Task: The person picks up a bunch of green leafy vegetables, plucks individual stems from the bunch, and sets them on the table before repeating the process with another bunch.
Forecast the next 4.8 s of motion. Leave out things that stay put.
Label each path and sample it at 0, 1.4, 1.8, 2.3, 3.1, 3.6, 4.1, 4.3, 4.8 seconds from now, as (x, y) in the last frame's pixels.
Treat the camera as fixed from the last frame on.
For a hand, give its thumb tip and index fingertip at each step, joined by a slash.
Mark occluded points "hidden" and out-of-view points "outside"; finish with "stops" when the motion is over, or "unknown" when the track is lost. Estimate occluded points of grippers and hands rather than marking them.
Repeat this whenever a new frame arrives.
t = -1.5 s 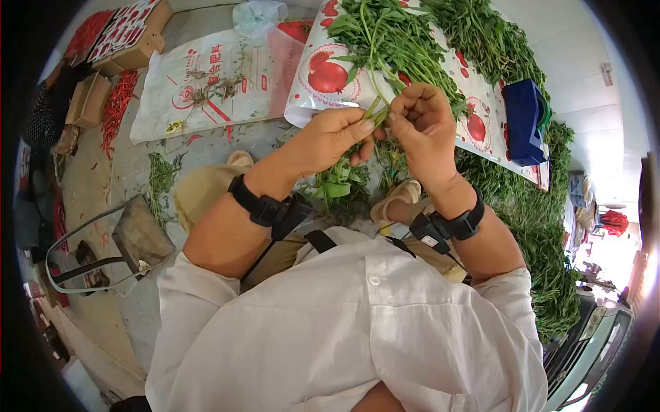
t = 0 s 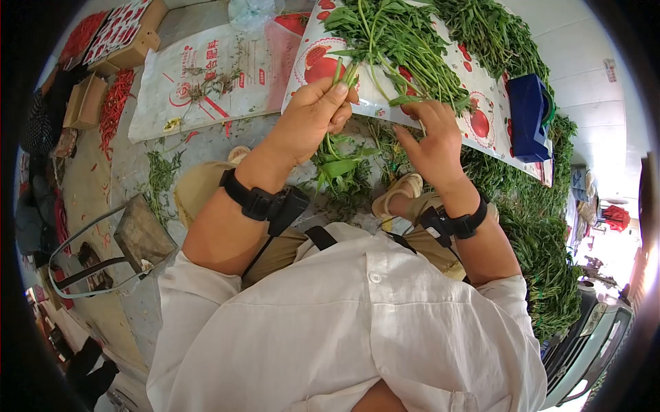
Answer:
small bunch of leafy green stems: (332, 134) (333, 145) (340, 147) (340, 149) (326, 155) (332, 152) stops
single leafy green stem: (402, 101) (360, 136) hidden hidden hidden hidden hidden hidden hidden
single leafy green stem: hidden hidden hidden hidden (407, 113) (401, 108) (389, 88) (384, 89) (379, 83)
left hand: (345, 84)/(356, 101) (360, 115)/(363, 126) (368, 120)/(372, 133) (370, 118)/(377, 134) (358, 107)/(360, 125) (360, 106)/(364, 123) (361, 110)/(365, 125) (362, 109)/(366, 125) (358, 104)/(365, 119)
right hand: (402, 130)/(408, 108) (372, 162)/(369, 155) (384, 120)/(382, 119) (387, 114)/(382, 114) (422, 128)/(429, 125) (420, 141)/(425, 133) (423, 108)/(426, 98) (413, 106)/(417, 94) (408, 86)/(409, 77)

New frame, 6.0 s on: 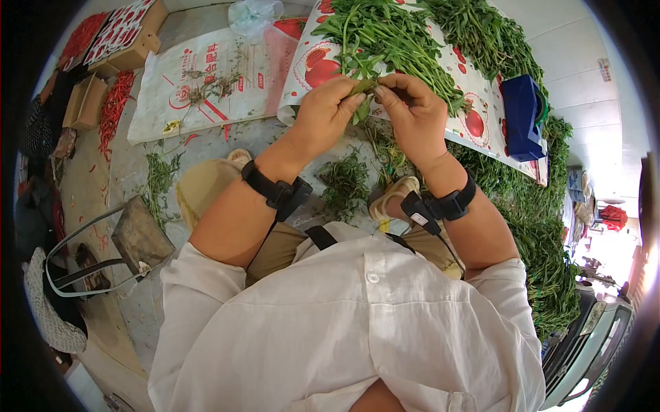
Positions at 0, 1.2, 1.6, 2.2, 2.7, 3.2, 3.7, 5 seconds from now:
small bunch of leafy green stems: (359, 95) (223, 77) (158, 98) (153, 117) (133, 145) (176, 125) (250, 99) (304, 66)
loose pile of leafy greens: (392, 43) (368, 42) (363, 45) (365, 48) (352, 54) (363, 52) (354, 49) (354, 49)
long leafy green stem: hidden (267, 50) (227, 76) (230, 86) (304, 105) (385, 135) (331, 184) hidden
left hand: (361, 96)/(363, 86) (207, 39)/(208, 41) (166, 52)/(161, 55) (167, 66)/(161, 71) (140, 98)/(135, 105) (186, 85)/(188, 87) (251, 65)/(252, 67) (303, 60)/(307, 68)
right hand: (380, 92)/(383, 85) (409, 98)/(402, 83) (417, 92)/(413, 77) (422, 95)/(417, 81) (420, 95)/(417, 80) (446, 60)/(432, 29) (382, 192)/(374, 183) (354, 190)/(349, 188)

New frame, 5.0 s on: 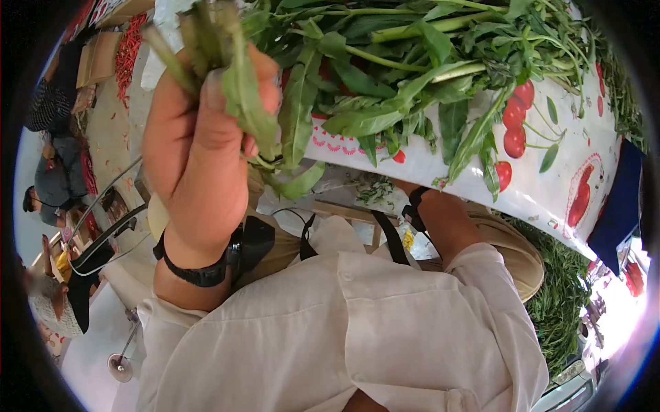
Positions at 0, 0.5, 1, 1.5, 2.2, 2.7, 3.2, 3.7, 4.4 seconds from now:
small bunch of leafy green stems: (232, 93) (246, 213) (249, 253) (271, 295) (285, 312) (295, 311) (313, 315) (319, 303) (309, 305)
long leafy green stem: hidden (383, 166) (371, 223) (417, 301) (348, 294) (357, 291) (343, 300) hidden hidden
left hand: (215, 83)/(253, 81) (211, 182)/(261, 126) (235, 250)/(286, 199) (257, 297)/(304, 263) (264, 310)/(326, 289) (284, 304)/(332, 287) (312, 303)/(351, 293) (335, 317)/(384, 297) (344, 308)/(367, 283)
right hand: (398, 168)/(393, 162) (418, 183)/(414, 174) (409, 281)/(412, 274) (404, 319)/(412, 309) (371, 292)/(380, 290) (385, 288)/(396, 294) (412, 327)/(426, 302) (385, 302)/(384, 270) (475, 271)/(479, 269)

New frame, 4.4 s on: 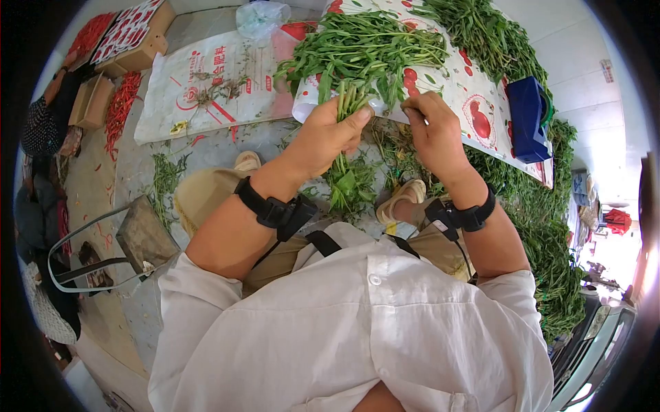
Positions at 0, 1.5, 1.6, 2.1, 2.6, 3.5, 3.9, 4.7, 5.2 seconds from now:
small bunch of leafy green stems: (346, 152) (365, 159) (364, 159) (347, 157) (344, 157) (350, 153) (347, 154) (355, 158) (357, 156)
loose pile of leafy greens: (363, 51) (363, 51) (363, 51) (362, 55) (380, 27) (388, 35) stops
single leafy green stem: hidden hidden hidden hidden hidden (386, 118) (382, 137) (380, 129) hidden
left hand: (367, 109)/(371, 116) (375, 114)/(393, 142) (377, 115)/(388, 143) (374, 115)/(374, 136) (374, 117)/(374, 137) (369, 107)/(374, 129) (370, 115)/(371, 130) (375, 119)/(378, 135) (373, 115)/(379, 134)
right hand: (411, 113)/(409, 106) (391, 108)/(369, 111) (388, 109)/(366, 112) (429, 67)/(430, 36) (427, 68)/(436, 58) (414, 139)/(409, 132) (391, 147)/(391, 136) (386, 129)/(385, 134) (390, 123)/(381, 131)

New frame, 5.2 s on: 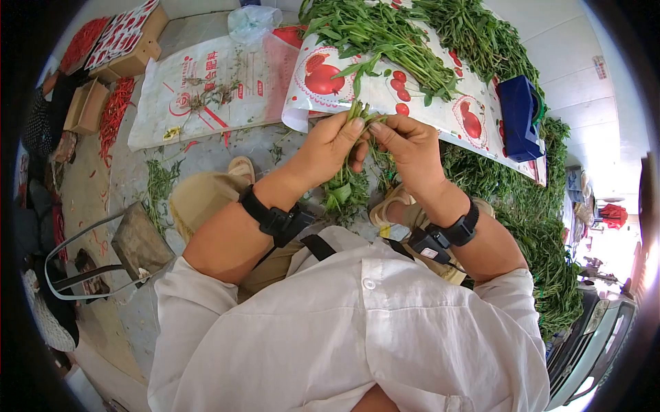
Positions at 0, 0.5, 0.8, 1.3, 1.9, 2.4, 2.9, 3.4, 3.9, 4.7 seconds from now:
small bunch of leafy green stems: (345, 160) (345, 158) (346, 157) (347, 155) (346, 157) (343, 144) (349, 129) (348, 129) (349, 133) (345, 147)
loose pile of leafy greens: (377, 41) (377, 41) (377, 41) (377, 41) (377, 41) (377, 41) (372, 27) (375, 33) (373, 33) (378, 35)
left hand: (361, 118)/(368, 137) (371, 130)/(376, 142) (368, 127)/(374, 142) (368, 124)/(370, 140) (371, 133)/(371, 142) (360, 105)/(359, 123) (371, 89)/(367, 93) (367, 86)/(359, 88) (366, 89)/(358, 78) (357, 86)/(367, 99)
right hand: (378, 126)/(369, 135) (379, 125)/(376, 127) (381, 122)/(373, 130) (380, 119)/(373, 123) (385, 127)/(387, 126) (421, 95)/(421, 88) (435, 51)/(438, 44) (435, 70)/(433, 63) (417, 77)/(422, 75) (445, 59)/(444, 56)

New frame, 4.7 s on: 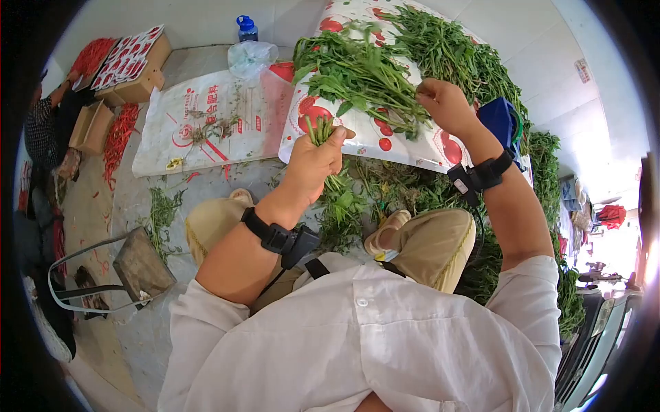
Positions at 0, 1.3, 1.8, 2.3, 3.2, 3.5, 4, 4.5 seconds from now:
small bunch of leafy green stems: (332, 180) (336, 191) (340, 187) (345, 194) (355, 204) (355, 203) (362, 200) (354, 186)
single leafy green stem: hidden (361, 165) (372, 150) (361, 174) hidden hidden hidden hidden
left hand: (341, 127)/(351, 138) (360, 141)/(367, 146) (360, 141)/(367, 154) (368, 152)/(378, 160) (382, 170)/(390, 182) (381, 168)/(386, 183) (388, 172)/(382, 186) (381, 162)/(380, 164)
right hand: (420, 94)/(420, 91) (380, 172)/(374, 163) (392, 140)/(383, 135) (375, 153)/(366, 156) (385, 154)/(380, 159) (385, 155)/(380, 157) (382, 160)/(382, 158) (400, 121)/(407, 107)

